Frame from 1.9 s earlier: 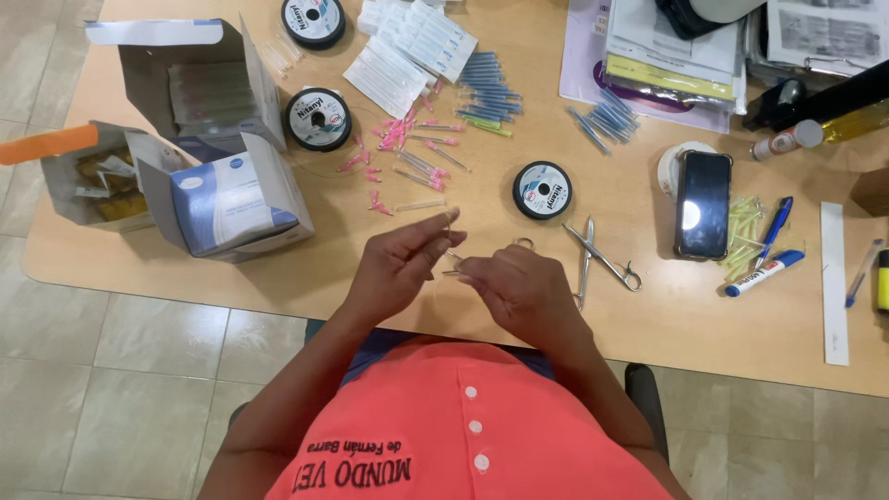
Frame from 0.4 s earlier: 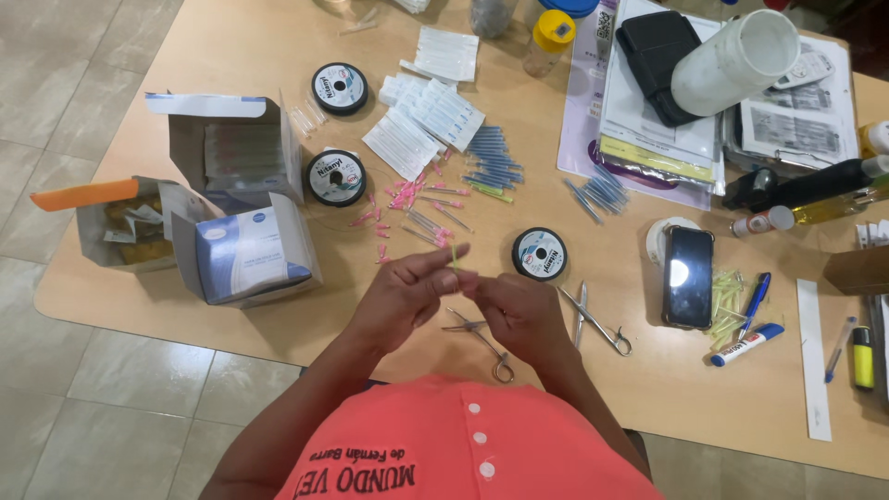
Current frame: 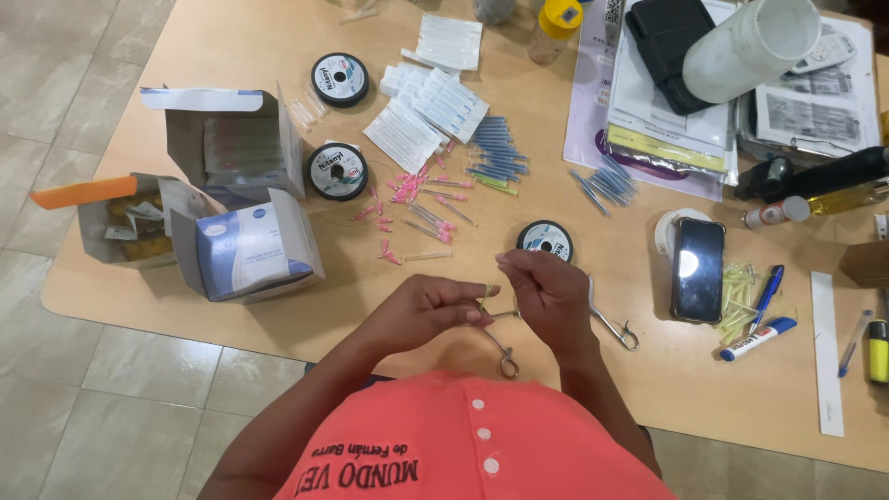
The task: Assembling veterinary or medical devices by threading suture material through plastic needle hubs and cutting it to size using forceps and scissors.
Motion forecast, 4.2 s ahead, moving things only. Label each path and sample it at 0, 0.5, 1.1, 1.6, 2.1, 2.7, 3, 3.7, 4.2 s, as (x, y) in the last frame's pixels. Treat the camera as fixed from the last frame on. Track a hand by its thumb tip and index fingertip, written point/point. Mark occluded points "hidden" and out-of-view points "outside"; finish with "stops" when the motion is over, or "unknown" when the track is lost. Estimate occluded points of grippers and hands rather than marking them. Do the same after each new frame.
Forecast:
green suture thread with needle: (488, 290) (478, 263) (460, 262) (467, 284) (455, 247) (474, 289) (465, 257) (474, 264) (479, 271)
left hand: (478, 319)/(494, 302) (461, 283)/(481, 268) (462, 282)/(465, 252) (462, 307)/(476, 278) (455, 269)/(464, 236) (468, 318)/(485, 285) (462, 279)/(471, 262) (467, 283)/(485, 270) (475, 285)/(497, 271)
right hand: (503, 261)/(501, 263) (483, 280)/(480, 285) (488, 286)/(488, 270) (485, 281)/(472, 268) (462, 282)/(459, 287) (485, 263)/(482, 260) (468, 282)/(465, 288) (479, 266)/(481, 279) (478, 269)/(485, 281)

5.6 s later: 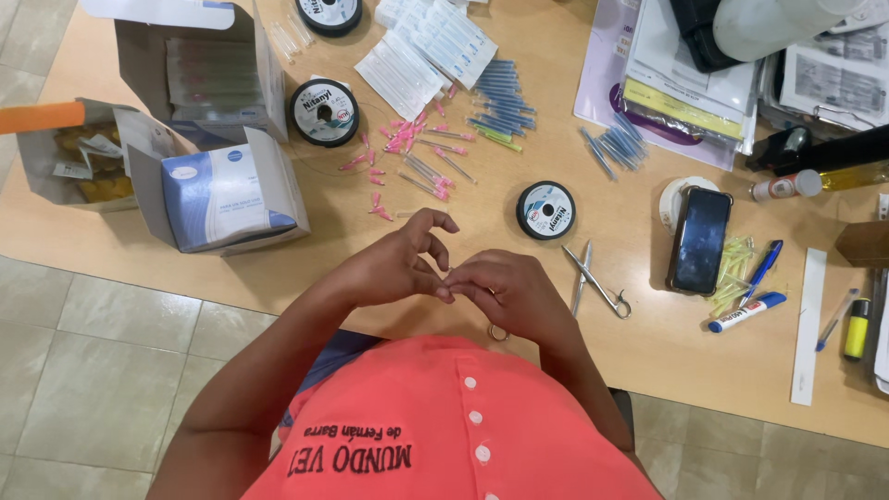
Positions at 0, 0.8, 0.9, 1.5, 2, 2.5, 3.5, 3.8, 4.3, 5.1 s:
green suture thread with needle: (447, 282) (469, 244) (469, 244) (453, 257) hidden hidden (443, 260) (450, 249) (475, 236) (477, 245)
clear needle cap: (404, 214) (404, 214) (404, 214) (404, 214) (404, 214) (404, 214) (404, 214) (404, 214) (438, 215) (460, 232)
left hand: (444, 295)/(455, 234) (466, 252)/(467, 240) (465, 250)/(465, 242) (451, 245)/(454, 242) (444, 264)/(438, 275) (442, 257)/(446, 258) (439, 262)/(442, 260) (452, 249)/(451, 249) (435, 216)/(430, 221) (466, 243)/(472, 239)
right hand: (451, 286)/(444, 283) (476, 244)/(473, 241) (477, 244)/(473, 242) (458, 260)/(466, 217) (446, 267)/(435, 249) (448, 258)/(441, 236) (447, 263)/(447, 259) (461, 247)/(457, 248) (484, 234)/(482, 235) (490, 242)/(490, 244)

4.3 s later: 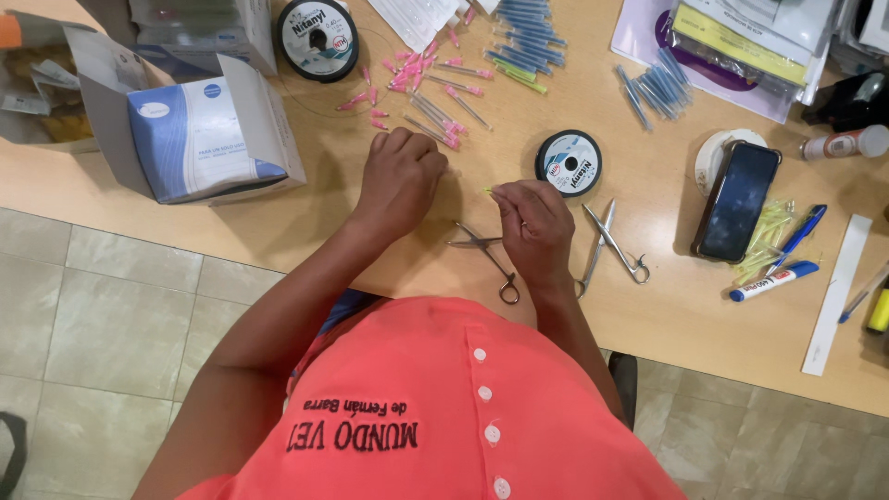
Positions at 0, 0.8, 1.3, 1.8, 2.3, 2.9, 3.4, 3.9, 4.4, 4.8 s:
green suture thread with needle: (488, 192) (490, 204) (493, 207) (492, 211) (491, 210) (503, 220) (498, 213) (481, 213) (492, 217) (493, 213)
clear needle cap: (447, 169) (477, 204) (483, 207) (482, 213) (483, 213) (488, 214) (487, 211) (477, 210) (488, 215) (489, 210)
left hand: (444, 165)/(438, 171) (478, 201)/(485, 197) (488, 209)/(492, 201) (487, 211)/(491, 203) (489, 217)/(490, 203) (482, 214)/(498, 202) (483, 215)/(489, 206) (479, 218)/(480, 222) (490, 221)/(492, 222) (487, 215)/(490, 215)
right hand: (498, 190)/(496, 191) (505, 201)/(505, 203) (501, 208)/(502, 207) (496, 209)/(495, 209) (499, 212)/(495, 211) (479, 232)/(517, 170) (490, 223)/(495, 196) (474, 228)/(477, 213) (488, 229)/(494, 218) (486, 229)/(494, 206)

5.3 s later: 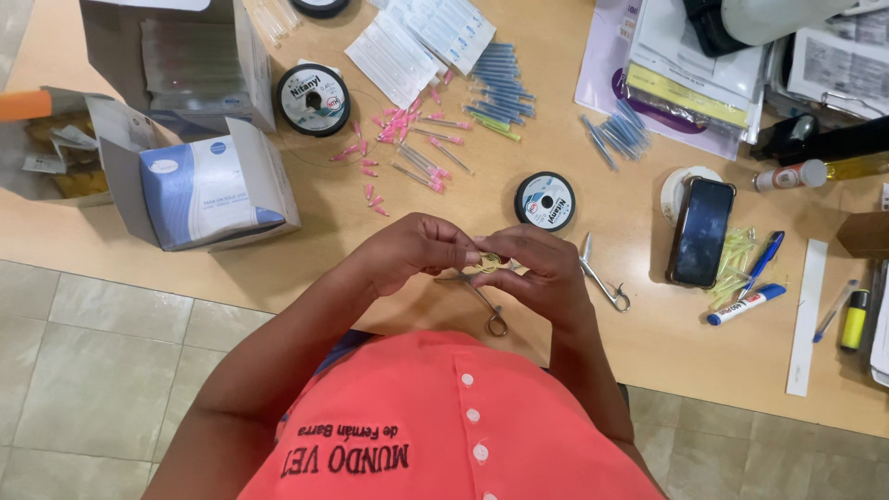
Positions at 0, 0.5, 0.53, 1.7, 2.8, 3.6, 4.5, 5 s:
green suture thread with needle: (488, 262) (486, 245) (486, 245) (483, 237) (484, 230) (496, 147) (497, 121) (497, 121)
clear needle cap: (476, 267) (483, 244) (483, 243) (478, 238) (484, 230) (498, 148) (500, 124) (500, 124)
pink-hub needle: (447, 153) (447, 153) (447, 153) (447, 153) (447, 153) (447, 153) (444, 204) (457, 235)
clear needle cap: (457, 161) (457, 161) (457, 161) (457, 161) (457, 161) (457, 161) (435, 198) (447, 240)
left hand: (475, 261)/(472, 263) (477, 246)/(480, 244) (478, 246)/(480, 244) (472, 243)/(482, 232) (476, 233)/(472, 212) (429, 246)/(431, 233) (440, 202)/(453, 195) (453, 244)/(466, 232)
right hand: (470, 279)/(477, 243) (485, 251)/(490, 245) (484, 252)/(490, 246) (491, 234)/(493, 232) (491, 232)/(489, 230) (516, 160)/(518, 154) (448, 219)/(457, 217) (465, 230)/(466, 228)

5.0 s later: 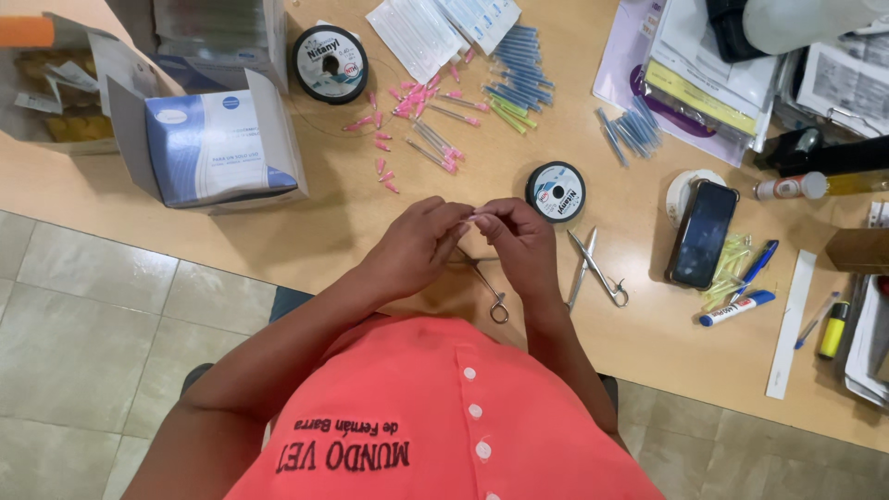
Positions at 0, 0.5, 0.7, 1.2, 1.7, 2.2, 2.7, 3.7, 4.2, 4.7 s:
pink-hub needle: (471, 218) (468, 233) (472, 231) (491, 225) (483, 223) (477, 231) (479, 217) (488, 214) stops
clear needle cap: (460, 222) (454, 237) (456, 231) (459, 231) (462, 230) (464, 229) (457, 221) (438, 199) stops
black spool of green nylon thread: (556, 192) (556, 192) (556, 192) (556, 192) (556, 192) (556, 192) (556, 192) (569, 200) (569, 220) (580, 212)
left hand: (465, 227)/(478, 216) (464, 233)/(482, 235) (465, 228)/(482, 229) (476, 233)/(479, 224) (452, 231)/(473, 224) (461, 232)/(477, 231) (448, 212)/(454, 212) (502, 226)/(488, 155) (511, 243)/(514, 234) (537, 260)/(528, 218)
right hand: (478, 214)/(477, 212) (472, 228)/(472, 228) (477, 224)/(477, 226) (503, 210)/(501, 221) (489, 211)/(484, 234) (481, 225)/(484, 231) (479, 220)/(486, 217) (582, 228)/(590, 160) (579, 236)/(584, 164) (598, 223)/(609, 161)

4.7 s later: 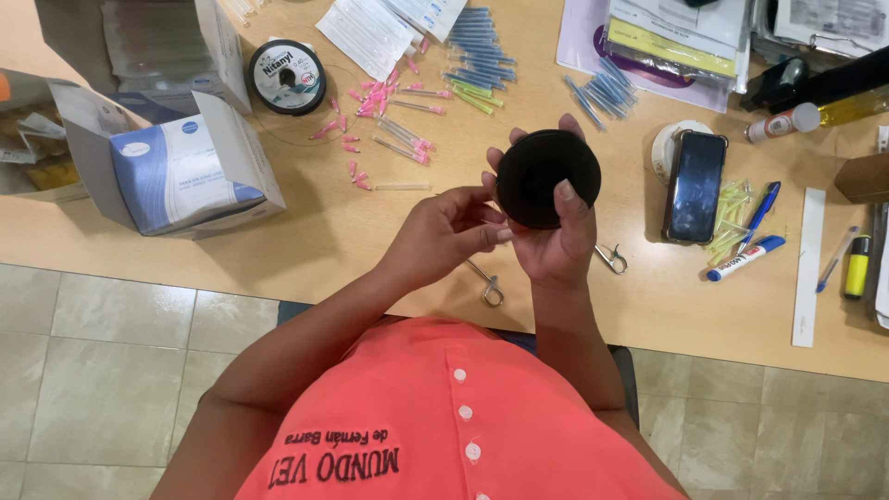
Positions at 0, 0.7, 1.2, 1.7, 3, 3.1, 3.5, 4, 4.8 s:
black spool of green nylon thread: (547, 179) (484, 207) (477, 208) (464, 210) (478, 205) (496, 198) (607, 161) (586, 162) (526, 172)
left hand: (512, 234)/(501, 195) (464, 207)/(471, 177) (452, 201)/(465, 185) (446, 200)/(456, 183) (449, 209)/(455, 185) (433, 196)/(440, 165) (383, 233)/(387, 250) (308, 130)/(321, 187) (442, 180)/(458, 195)
right hand: (565, 186)/(569, 123) (475, 215)/(495, 183) (504, 210)/(514, 193) (497, 225)/(509, 229) (490, 228)/(517, 168) (509, 212)/(530, 173) (620, 174)/(608, 166) (593, 173)/(588, 160) (531, 182)/(540, 173)

